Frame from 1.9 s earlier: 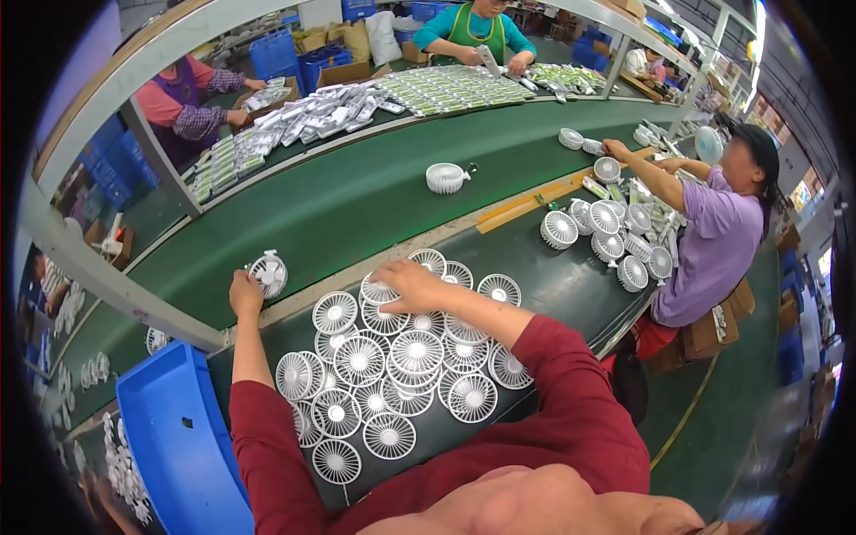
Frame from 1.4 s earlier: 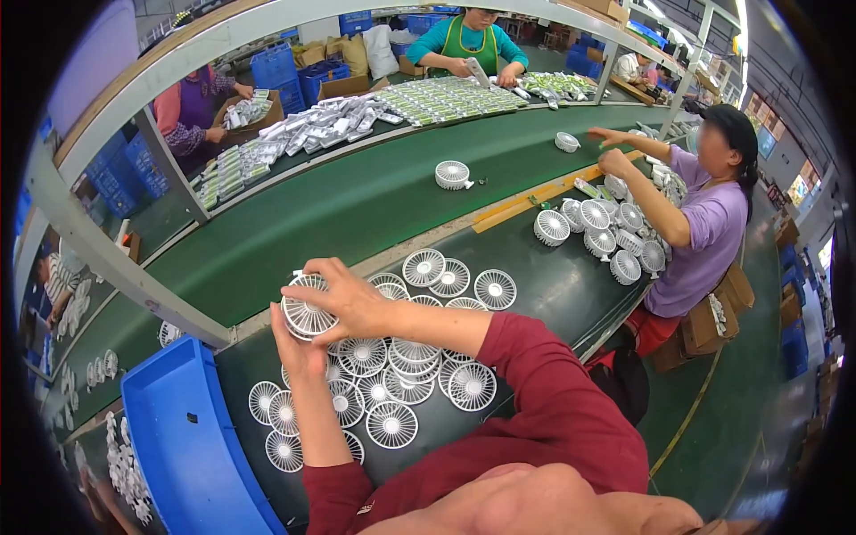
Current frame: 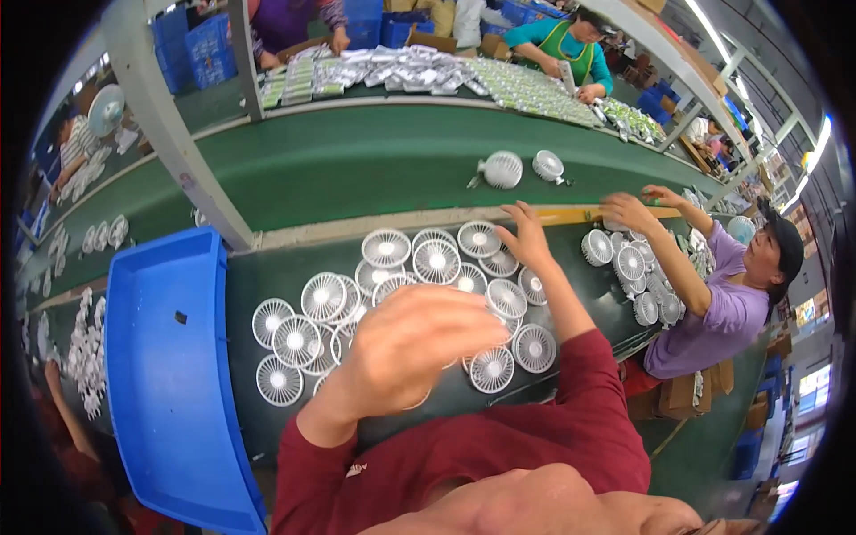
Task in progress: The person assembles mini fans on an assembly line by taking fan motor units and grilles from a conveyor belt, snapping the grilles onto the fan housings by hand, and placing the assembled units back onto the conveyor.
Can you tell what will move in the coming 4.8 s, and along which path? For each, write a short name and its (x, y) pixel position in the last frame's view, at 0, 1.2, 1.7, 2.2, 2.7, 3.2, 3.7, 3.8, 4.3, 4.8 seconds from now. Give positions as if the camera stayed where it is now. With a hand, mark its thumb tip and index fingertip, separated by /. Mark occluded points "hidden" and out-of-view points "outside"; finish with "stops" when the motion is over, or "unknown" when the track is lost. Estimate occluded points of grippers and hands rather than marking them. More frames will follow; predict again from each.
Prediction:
white mini fan head: (502, 169) (511, 160) (554, 188) (533, 185) (541, 185) (612, 190) stops
left hand: (453, 339)/(489, 339) (381, 355)/(404, 343) (404, 375)/(429, 364) (406, 386)/(430, 377) (409, 389)/(431, 379) (429, 398)/(445, 387) (443, 365)/(453, 355) (433, 375)/(444, 366) (297, 317)/(278, 294) (327, 251)/(324, 237)
right hand: (496, 230)/(504, 206) (494, 167)/(513, 152) (534, 193)/(554, 177) (507, 190)/(526, 171) (518, 186)/(535, 174) (523, 360)/(533, 314) (506, 316)/(521, 284) stops

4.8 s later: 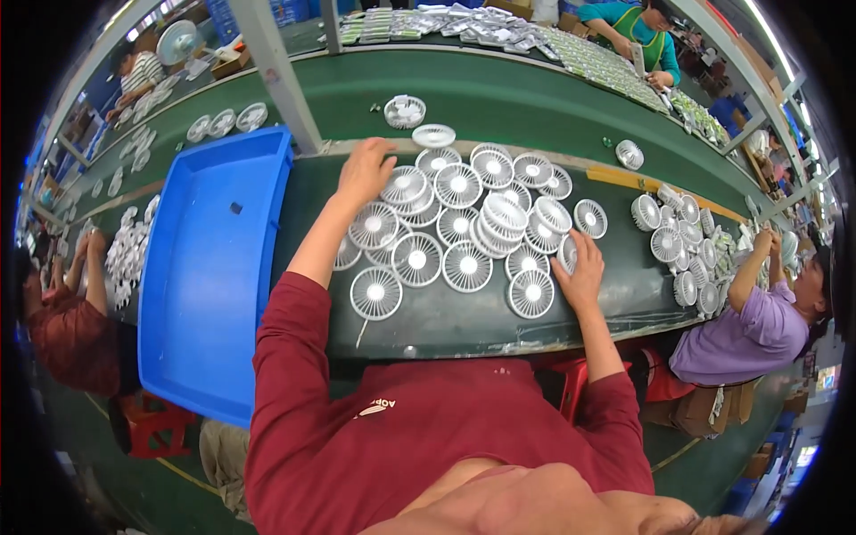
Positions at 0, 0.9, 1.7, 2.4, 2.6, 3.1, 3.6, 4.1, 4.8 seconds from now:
white mini fan head: (404, 111) (449, 119) (407, 140) (362, 137) (370, 126) (368, 121) (358, 128) (406, 142) (387, 124)
round white fan grille: hidden hidden hidden (409, 174) (413, 166) (423, 170) (433, 149) (423, 147) hidden
left hand: (391, 161)/(390, 149) (415, 152)/(433, 134) (393, 153)/(379, 147) (336, 140)/(350, 131) (334, 135)/(361, 121) (339, 129)/(359, 114) (330, 129)/(351, 115) (395, 130)/(422, 126) (398, 133)/(387, 118)
right hand: (552, 262)/(572, 232) (544, 268)/(566, 237) (521, 204)/(524, 170) (416, 195)/(432, 182) (421, 179)/(439, 175) (427, 163)/(431, 148) (432, 149)/(432, 138) (411, 166)/(409, 121) (406, 125)/(396, 117)

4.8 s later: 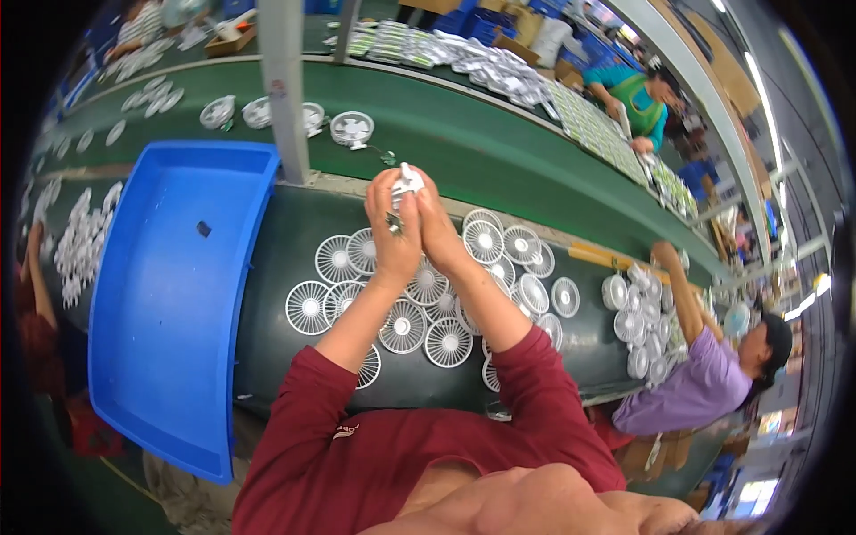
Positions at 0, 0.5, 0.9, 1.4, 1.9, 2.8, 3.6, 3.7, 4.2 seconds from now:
white mini fan head: (405, 190) (556, 211) (586, 226) stops
white mini fan head: (352, 128) (352, 128) (352, 128) (405, 133) (434, 175) (495, 231) (506, 217) (503, 219) (573, 210)
round white fan grille: (483, 242) (483, 242) (483, 242) (483, 242) (470, 242) (437, 222) hidden hidden hidden
left hand: (411, 197)/(400, 175) (405, 211)/(398, 187) (402, 200)/(401, 173) (391, 147)/(401, 140) (384, 155)/(384, 154) (390, 192)/(409, 185) (405, 212)/(396, 184) (408, 211)/(397, 183) (405, 182)/(401, 154)
right hand: (419, 189)/(405, 171) (540, 217)/(562, 206) (477, 260)/(493, 224) (466, 268)/(486, 228) (455, 268)/(470, 227) (411, 260)/(441, 188) (422, 214)/(414, 184) (423, 211)/(413, 184) (517, 216)/(546, 199)

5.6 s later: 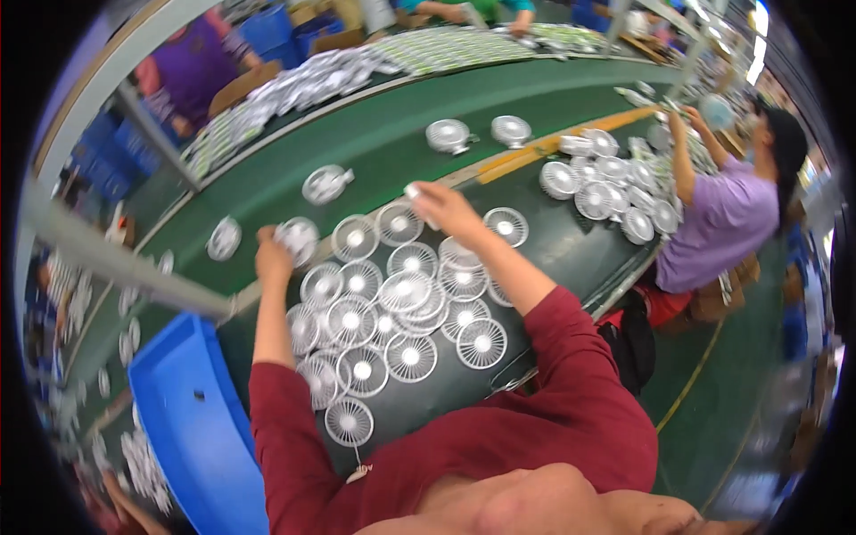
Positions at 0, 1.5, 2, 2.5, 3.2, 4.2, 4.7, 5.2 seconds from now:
white mini fan head: (297, 239) (227, 356) (246, 306) (324, 295) (391, 340) (308, 277) (474, 127) (477, 125)
white fan housing with blades: (325, 183) (325, 183) (325, 183) (325, 183) (325, 183) (325, 183) (325, 183) (395, 127)
round white fan grille: (421, 205) (308, 267) (317, 264) (323, 272) hidden hidden hidden hidden
left hand: (278, 239)/(273, 228) (298, 251)/(303, 232) (301, 273)/(282, 245) (289, 270)/(281, 241) (327, 273)/(304, 236) (361, 274)/(320, 243) (377, 287)/(367, 264) (384, 290)/(379, 272)
right hand: (417, 200)/(413, 187) (325, 308)/(300, 233) (325, 294)/(316, 228) (314, 306)/(309, 237) (350, 283)/(337, 235) (361, 248)/(350, 237) (478, 149)/(495, 122) (415, 142)/(422, 123)

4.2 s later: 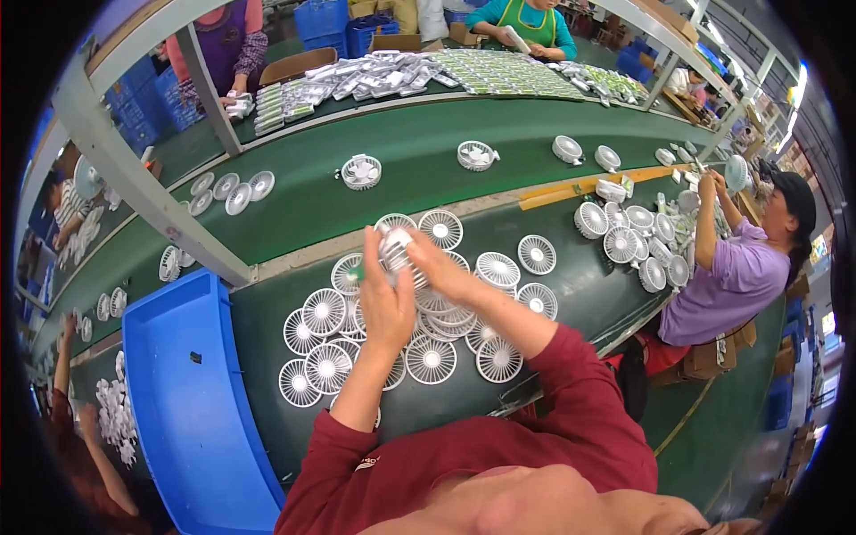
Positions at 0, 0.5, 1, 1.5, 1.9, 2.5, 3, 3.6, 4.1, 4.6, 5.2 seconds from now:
white mini fan head: (399, 254) (540, 161) (609, 147) stops
white fan housing with blades: (475, 155) (475, 155) (464, 139) (382, 153) (270, 251) (255, 333) stops
white fan housing with blades: (360, 171) (360, 171) (360, 171) (349, 170) (206, 290) hidden hidden hidden hidden hidden hidden
white mini fan head: (171, 262) (171, 262) (171, 262) (171, 262) (171, 262) (171, 262) (171, 262) (171, 262) (171, 262) (251, 212) (326, 267)
round white fan grille: (238, 198) (238, 198) (238, 198) (238, 198) (238, 198) (267, 185) (299, 175) (388, 223) (399, 230) stops
round white fan grille: (261, 185) (261, 185) (261, 185) (261, 185) (261, 185) (261, 185) (296, 176) hidden hidden hidden (417, 218)
round white fan grille: hidden (203, 237) (203, 237) (203, 237) (203, 237) (203, 237) (203, 237) (203, 237) (266, 202) (288, 196) (357, 267)
left hand: (403, 269)/(368, 230) (408, 285)/(402, 262) (413, 290)/(411, 271) (422, 285)/(420, 271) (424, 285)/(421, 270) (425, 288)/(423, 272) (424, 294)/(421, 278) (417, 273)/(416, 259) (300, 228)/(290, 192) (275, 218)/(276, 209) (322, 281)/(306, 268)
right hand: (405, 244)/(391, 232) (518, 173)/(538, 151) (460, 154)/(469, 138) (392, 176)/(388, 144) (300, 273)/(274, 238) (287, 201)/(280, 176) (321, 181)/(311, 160) (423, 226)/(399, 206) (431, 234)/(404, 213) (423, 241)/(399, 216) (417, 236)/(400, 225)

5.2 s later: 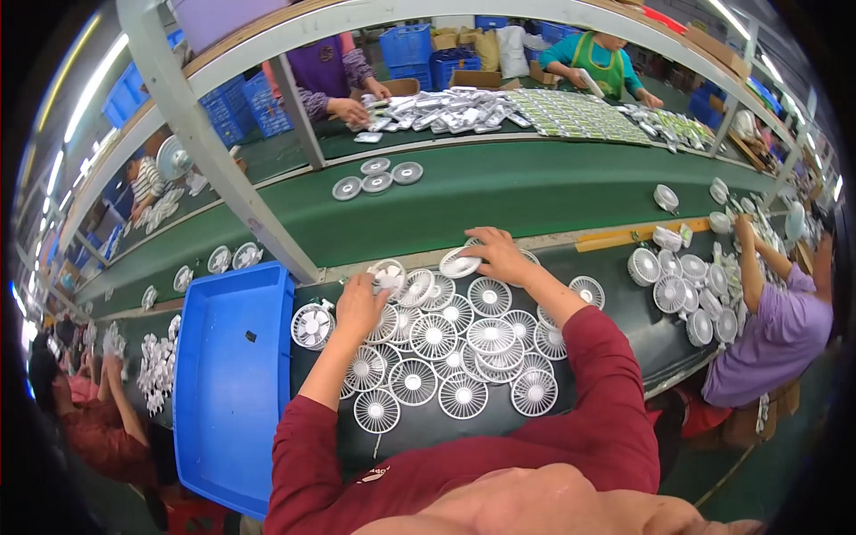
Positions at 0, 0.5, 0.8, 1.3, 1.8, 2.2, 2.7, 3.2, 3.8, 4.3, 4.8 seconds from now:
white mini fan head: (387, 278) (392, 266) (387, 269) (419, 295) (377, 296) (356, 286) (515, 207) (573, 199) stops
round white fan grille: (460, 261) (449, 264) (429, 268) (407, 278) (376, 286) hidden hidden hidden hidden hidden hidden
bunch of white fan grilles: (387, 174) (387, 174) (387, 174) (387, 174) (387, 174) (387, 174) (387, 174) (468, 161) (470, 177) (519, 233) (510, 254)
left hand: (383, 293)/(370, 280) (372, 270)/(357, 257) (358, 253)/(354, 251) (359, 263)/(384, 255) (335, 273)/(357, 253) (359, 283)/(348, 265) (433, 306)/(426, 287) (447, 311)/(445, 296) (451, 308)/(442, 290) (438, 310)/(433, 291) (436, 315)/(431, 295)
right hand: (476, 267)/(461, 255) (447, 277)/(453, 272) (421, 275)/(424, 261) (401, 284)/(390, 255) (364, 313)/(364, 251) (362, 269)/(346, 259) (510, 200)/(529, 188) (466, 168)/(468, 148) (483, 183)/(474, 172) (545, 233)/(537, 231) (465, 194)/(468, 184)

